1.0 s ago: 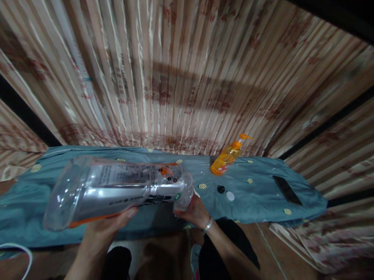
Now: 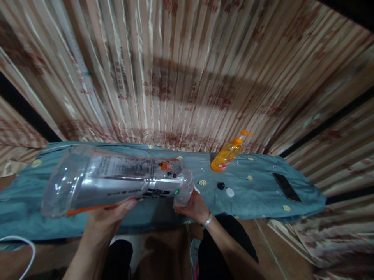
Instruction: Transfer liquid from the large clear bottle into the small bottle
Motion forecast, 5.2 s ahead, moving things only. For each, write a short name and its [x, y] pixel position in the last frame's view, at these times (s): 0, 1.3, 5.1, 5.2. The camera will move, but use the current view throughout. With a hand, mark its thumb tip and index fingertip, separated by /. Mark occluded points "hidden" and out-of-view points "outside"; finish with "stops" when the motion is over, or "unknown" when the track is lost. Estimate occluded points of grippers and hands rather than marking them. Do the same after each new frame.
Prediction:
left hand: [136, 196]/[129, 173] [139, 195]/[133, 176] [146, 193]/[139, 175] [147, 194]/[139, 175]

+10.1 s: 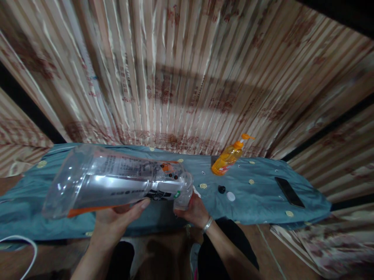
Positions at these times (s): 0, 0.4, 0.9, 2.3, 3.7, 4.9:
large clear bottle with silver and orange label: [118, 180] [119, 180] [119, 178] [121, 175] [115, 172] [119, 171]
left hand: [148, 197]/[143, 182] [148, 196]/[142, 183] [150, 196]/[143, 179] [146, 195]/[138, 179] [145, 191]/[135, 174] [147, 193]/[141, 188]

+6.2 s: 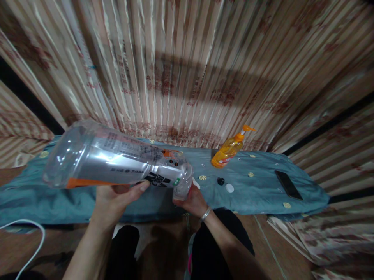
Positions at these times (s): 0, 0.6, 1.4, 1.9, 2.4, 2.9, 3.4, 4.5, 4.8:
large clear bottle with silver and orange label: [117, 159] [115, 158] [120, 157] [122, 156] [120, 155] [120, 154] [120, 153] [127, 152] [124, 153]
left hand: [148, 181]/[141, 163] [147, 181]/[138, 160] [148, 181]/[140, 175] [148, 180]/[139, 172] [148, 180]/[140, 174] [147, 180]/[139, 173] [146, 181]/[135, 168] [150, 180]/[142, 174] [151, 183]/[143, 172]

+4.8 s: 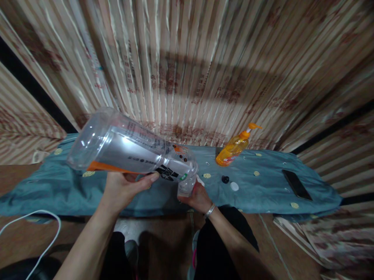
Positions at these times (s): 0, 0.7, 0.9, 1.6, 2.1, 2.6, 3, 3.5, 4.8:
large clear bottle with silver and orange label: [131, 149] [131, 148] [133, 147] [133, 146] [135, 145] [136, 146] [140, 148] [139, 145] [156, 164]
left hand: [156, 178]/[149, 167] [157, 177]/[151, 166] [157, 177]/[151, 169] [158, 176]/[154, 166] [161, 176]/[156, 167] [162, 174]/[158, 170] [163, 176]/[159, 167] [165, 172]/[162, 168] [150, 166]/[153, 166]

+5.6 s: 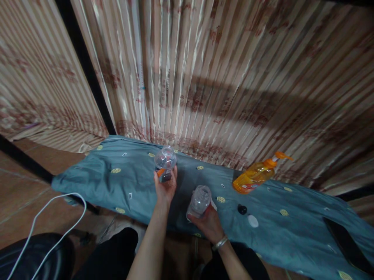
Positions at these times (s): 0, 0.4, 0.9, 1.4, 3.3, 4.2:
small clear bottle: [199, 202] [199, 202] [199, 201] [198, 198] [192, 188] [202, 192]
white tissue: [213, 205] [213, 205] [213, 204] hidden [200, 186] [214, 187]
left hand: [156, 171]/[169, 165] [156, 171]/[169, 165] [164, 175]/[175, 174] [203, 213]/[199, 191] [197, 205]/[194, 185] [202, 207]/[199, 187]
right hand: [190, 214]/[195, 197] [191, 214]/[195, 197] [190, 213]/[196, 194] [196, 221]/[203, 192] [203, 188]/[198, 176] [203, 196]/[217, 181]

